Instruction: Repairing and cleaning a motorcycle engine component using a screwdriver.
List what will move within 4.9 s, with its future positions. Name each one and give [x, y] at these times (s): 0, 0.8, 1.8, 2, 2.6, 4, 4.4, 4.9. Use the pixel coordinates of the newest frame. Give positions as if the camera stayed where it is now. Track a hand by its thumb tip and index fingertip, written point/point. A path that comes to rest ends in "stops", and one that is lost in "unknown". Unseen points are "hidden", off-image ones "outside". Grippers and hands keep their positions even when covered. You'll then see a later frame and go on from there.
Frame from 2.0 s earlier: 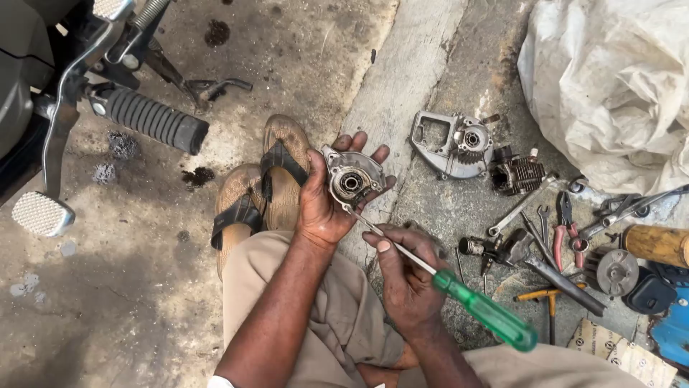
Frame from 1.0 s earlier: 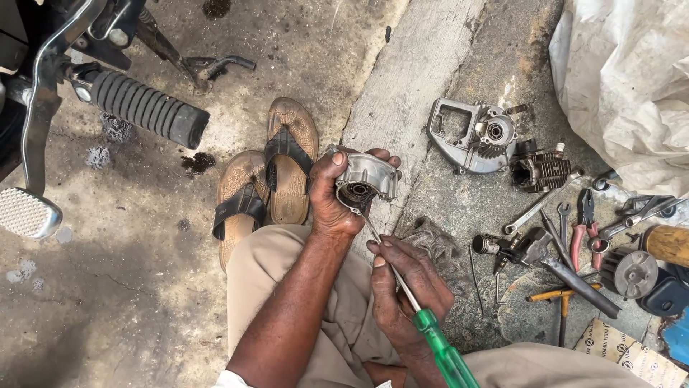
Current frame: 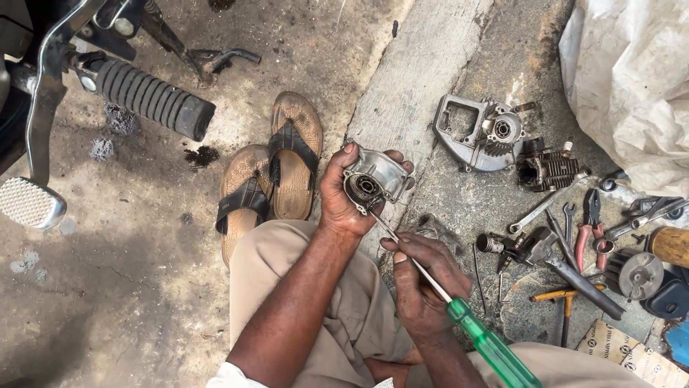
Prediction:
green-handled screwdriver: [451, 303] [460, 278] [480, 260] [463, 260] [481, 254] [432, 319] [424, 308] [427, 300]
left hand: [347, 146]/[374, 151] [356, 144]/[389, 157] [356, 144]/[390, 160] [361, 148]/[394, 162] [355, 145]/[382, 155] [352, 154]/[381, 153] [359, 155]/[384, 155] [366, 155]/[388, 157]
right hand: [402, 256]/[399, 243] [405, 245]/[401, 239] [427, 242]/[422, 231] [409, 243]/[405, 235] [430, 236]/[427, 227] [391, 258]/[397, 248] [392, 247]/[399, 238] [391, 244]/[397, 238]

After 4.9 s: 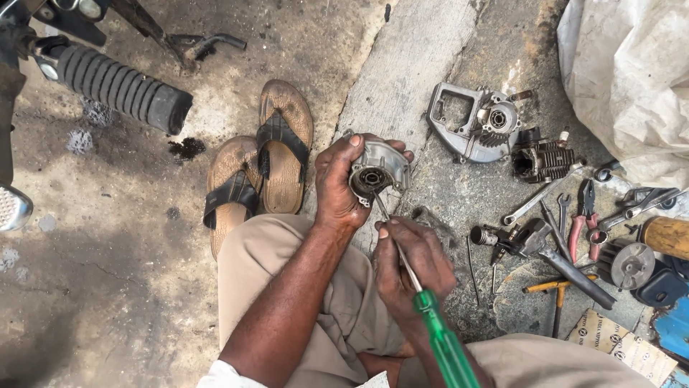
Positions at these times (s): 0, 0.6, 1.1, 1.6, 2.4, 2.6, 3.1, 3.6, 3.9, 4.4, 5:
green-handled screwdriver: [420, 291] [404, 300] [406, 300] [407, 297] [418, 288] [419, 286] [450, 267] [451, 257] [439, 261] [452, 256] [452, 261]
left hand: [355, 141]/[379, 143] [356, 139]/[381, 141] [353, 137]/[379, 143] [358, 136]/[381, 138] [355, 134]/[377, 138] [351, 132]/[374, 137] [343, 130]/[380, 130] [337, 129]/[374, 138] [337, 129]/[378, 136] [339, 131]/[375, 140] [344, 132]/[379, 141]
right hand: [382, 234]/[388, 228] [378, 239]/[383, 232] [379, 243]/[385, 233] [386, 237]/[385, 225] [389, 228]/[390, 221] [385, 227]/[389, 221] [401, 216]/[405, 209] [403, 206]/[405, 202] [390, 212]/[394, 206] [400, 206]/[400, 205] [399, 210]/[400, 209]

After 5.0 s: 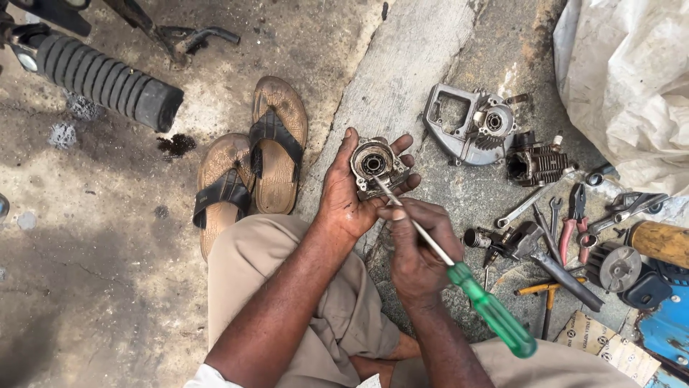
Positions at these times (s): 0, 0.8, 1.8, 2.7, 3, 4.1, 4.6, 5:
small round metal crankcase half with bearing: [377, 167] [386, 169] [276, 132] [292, 128] [284, 127] [340, 150] [359, 154] [365, 156]
green-handled screwdriver: [452, 265] [455, 263] [384, 141] [342, 140] [349, 146] [409, 242] [322, 251] [422, 238]
dirty grey rag: [423, 233] [423, 233] [423, 233] [423, 233] [423, 233] [397, 241] [345, 215] [390, 203]
left hand: [345, 132]/[380, 142] [358, 132]/[381, 139] [228, 110]/[249, 95] [246, 109]/[263, 98] [236, 109]/[256, 95] [300, 107]/[342, 114] [315, 124]/[355, 127] [331, 121]/[364, 122]
right hand: [400, 213]/[401, 212] [401, 212]/[405, 212] [350, 141]/[352, 139] [337, 140]/[340, 135] [347, 144]/[349, 140] [413, 242]/[414, 237] [353, 222]/[351, 205] [403, 214]/[405, 191]

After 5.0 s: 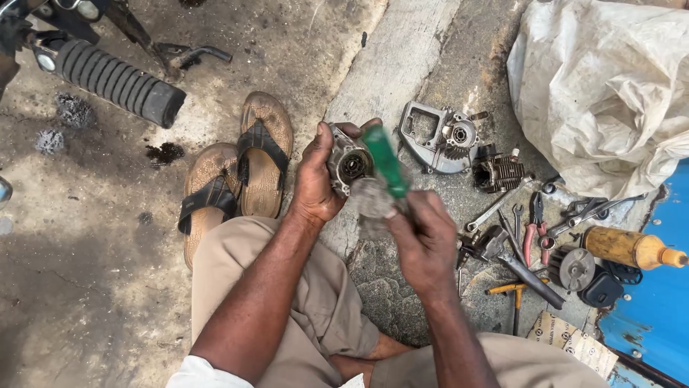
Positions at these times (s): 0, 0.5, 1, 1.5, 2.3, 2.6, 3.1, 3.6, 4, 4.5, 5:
small round metal crankcase half with bearing: [351, 163] [350, 172] [349, 182] [365, 252] [373, 257] [374, 257] [374, 258] hidden hidden hidden hidden
green-handled screwdriver: [401, 197] [366, 188] [384, 243] [486, 306] outside outside outside [463, 323] [470, 324] outside [470, 379]
dirty grey rag: [375, 205] [341, 203] [351, 239] [407, 250] [432, 287] [393, 296] [382, 284] [381, 271] [375, 257] stops
left hand: [321, 132]/[350, 133] [336, 146]/[358, 144] [323, 148]/[347, 156] [341, 216]/[369, 230] [360, 225]/[379, 234] [370, 232]/[387, 239] [371, 233]/[393, 240] [377, 244]/[392, 242] [355, 224]/[377, 229] [371, 228]/[382, 229] [356, 217]/[363, 220]
right hand: [386, 212]/[388, 192] [344, 212]/[341, 191] [383, 233]/[371, 219] [440, 264]/[445, 246] [451, 301]/[448, 289] [383, 313]/[387, 289] [401, 295]/[390, 277] [432, 260]/[421, 237] [471, 268]/[457, 250] [463, 333]/[445, 309] [423, 318]/[410, 287]

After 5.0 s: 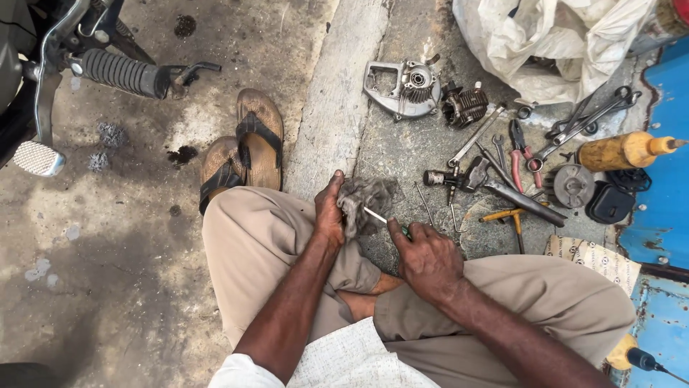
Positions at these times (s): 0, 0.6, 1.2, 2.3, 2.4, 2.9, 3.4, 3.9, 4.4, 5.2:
small round metal crankcase half with bearing: hidden [328, 174] hidden [384, 175] [390, 178] [381, 184] [370, 192] [378, 197] [377, 198] [383, 188]
green-handled screwdriver: [403, 231] [392, 233] [378, 232] [429, 209] [426, 210] [455, 238] [440, 250] [431, 231] [433, 211] [432, 220]
dirty grey rag: [363, 203] [359, 186] [358, 192] [399, 196] [400, 198] [410, 204] [402, 193] stops
left hand: [338, 174]/[349, 180] [335, 163]/[338, 162] [331, 168]/[341, 172] [390, 166]/[389, 158] [396, 172]/[395, 166] [369, 160]/[380, 162] [356, 163]/[369, 170] [373, 171]/[382, 176] [370, 174]/[373, 186] [381, 166]/[382, 173]
right hand: [409, 248]/[392, 220] [395, 244]/[390, 217] [391, 258]/[380, 225] [423, 248]/[414, 217] [419, 240]/[411, 222] [447, 254]/[448, 237] [428, 259]/[431, 240] [424, 261]/[421, 237] [425, 255]/[418, 227] [421, 258]/[414, 225]

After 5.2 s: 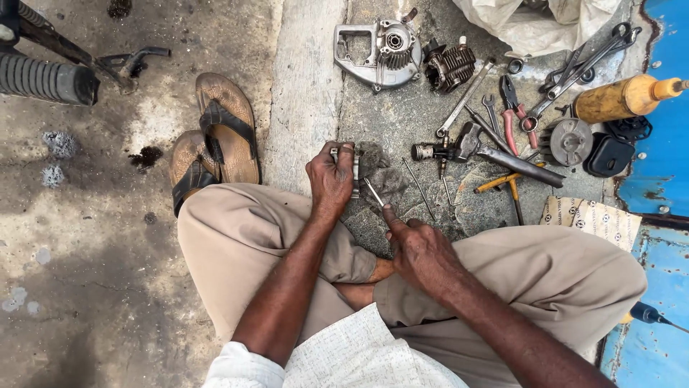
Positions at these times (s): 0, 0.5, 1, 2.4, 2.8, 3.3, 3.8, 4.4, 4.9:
small round metal crankcase half with bearing: [351, 169] [335, 165] [344, 174] [361, 155] [358, 153] [363, 154] [359, 154] [358, 152] [354, 157]
green-handled screwdriver: [386, 211] [430, 226] [434, 186] [411, 220] [400, 215] [393, 205] [381, 206] [383, 214] [385, 198]
dirty grey rag: [377, 176] [387, 142] [376, 138] stops
left hand: [345, 146]/[349, 153] [314, 136]/[327, 140] [329, 143]/[344, 150] [357, 126]/[355, 127] [352, 124]/[355, 142] [356, 127]/[358, 144] stops
right hand: [395, 239]/[385, 206] [424, 238]/[426, 212] [429, 199]/[431, 181] [411, 229]/[406, 212] [400, 222]/[394, 205] [394, 208]/[390, 195] [380, 214]/[381, 196] [384, 222]/[382, 205] [387, 219]/[382, 197]

